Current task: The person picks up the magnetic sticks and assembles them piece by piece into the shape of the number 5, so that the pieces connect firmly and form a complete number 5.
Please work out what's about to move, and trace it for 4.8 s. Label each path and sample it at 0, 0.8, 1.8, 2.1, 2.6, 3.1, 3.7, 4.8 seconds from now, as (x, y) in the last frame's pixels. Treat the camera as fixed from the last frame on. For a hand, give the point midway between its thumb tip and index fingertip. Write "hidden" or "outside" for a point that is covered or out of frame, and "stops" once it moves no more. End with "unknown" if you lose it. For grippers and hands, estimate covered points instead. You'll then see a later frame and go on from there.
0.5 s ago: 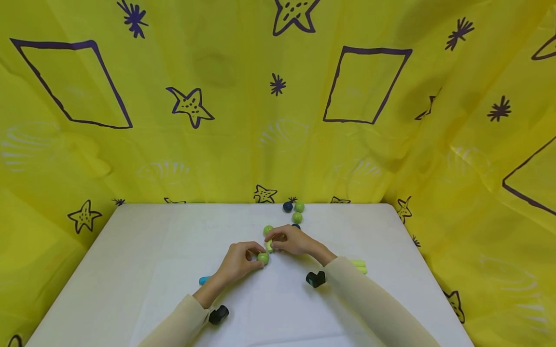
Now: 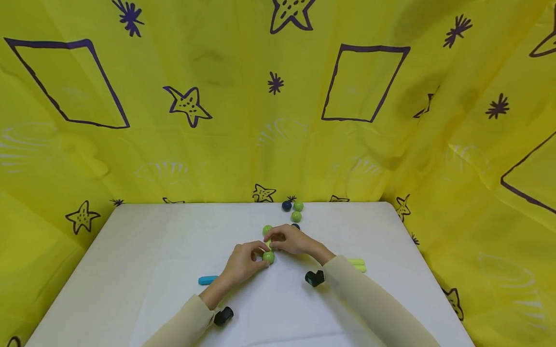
light green magnetic stick: (355, 261) (355, 261) (355, 261) (355, 261) (354, 262) (354, 262) (352, 258) (314, 243)
right hand: (271, 245) (287, 241) (341, 252) (351, 259) (356, 263) (355, 263) (353, 259) (318, 244)

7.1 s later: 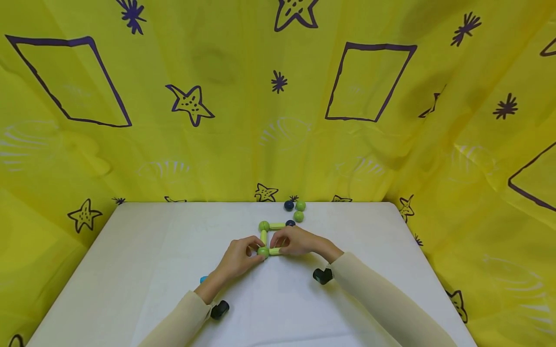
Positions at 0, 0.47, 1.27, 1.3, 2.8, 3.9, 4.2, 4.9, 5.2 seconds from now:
green magnetic ball: (301, 205) (301, 205) (301, 205) (301, 205) (300, 205) (306, 209) (312, 212) (310, 228) (304, 237)
right hand: (280, 252) (284, 248) (308, 224) (308, 223) (306, 206) (310, 209) (316, 212) (314, 230) (308, 238)

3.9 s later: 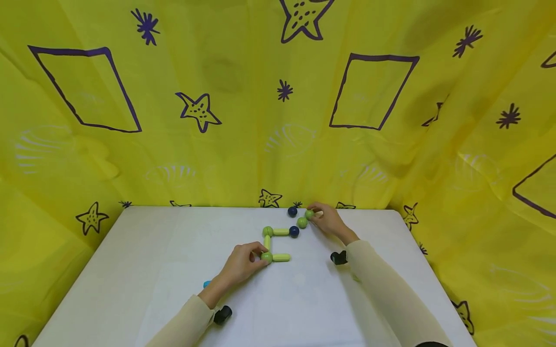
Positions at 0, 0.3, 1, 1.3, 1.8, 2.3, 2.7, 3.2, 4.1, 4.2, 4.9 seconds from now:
green magnetic ball: (309, 215) (316, 218) (313, 234) (308, 242) (299, 247) (296, 250) stops
right hand: (313, 215) (319, 218) (318, 235) (312, 243) (302, 248) (299, 251) (296, 252) (296, 253) (297, 253) (299, 252) (330, 258)

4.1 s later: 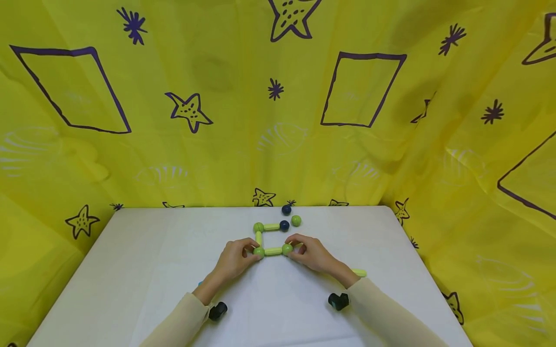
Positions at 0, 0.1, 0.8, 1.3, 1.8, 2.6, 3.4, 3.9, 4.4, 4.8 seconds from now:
light green magnetic stick: (359, 273) (359, 273) (359, 273) (359, 273) (359, 273) (354, 272) (353, 271) (350, 267) (340, 264) (325, 265)
right hand: (291, 251) (293, 250) (324, 255) (345, 263) (353, 274) (354, 275) (354, 272) (352, 267) (342, 264) (326, 265)

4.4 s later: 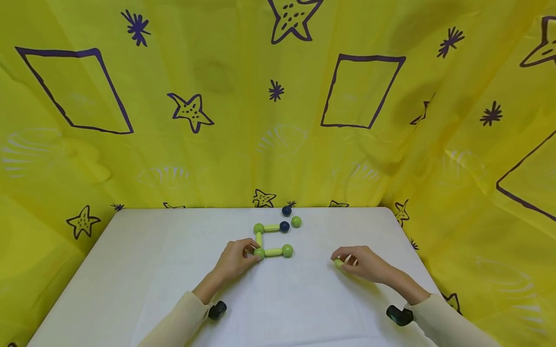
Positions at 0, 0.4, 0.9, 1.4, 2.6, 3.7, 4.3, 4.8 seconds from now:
light green magnetic stick: (340, 264) (325, 265) (303, 268) (293, 267) (289, 263) stops
right hand: (342, 265) (326, 266) (304, 267) (294, 267) (290, 264) (290, 264) (299, 242) (302, 224)

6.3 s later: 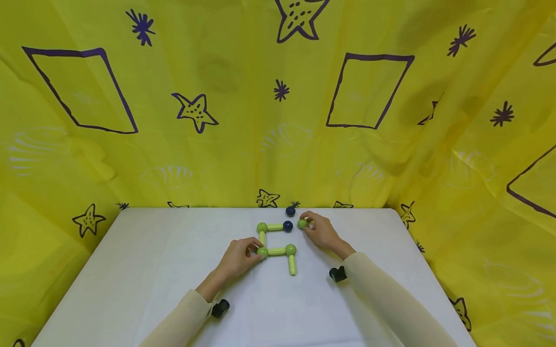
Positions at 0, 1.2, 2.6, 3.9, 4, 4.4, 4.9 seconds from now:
green magnetic ball: (302, 224) (309, 255) (299, 283) (303, 287) stops
left hand: (267, 253) (267, 253) (268, 254) (289, 258) (291, 260) (298, 267) (301, 270)
right hand: (306, 224) (315, 257) (303, 285) (307, 288) stops

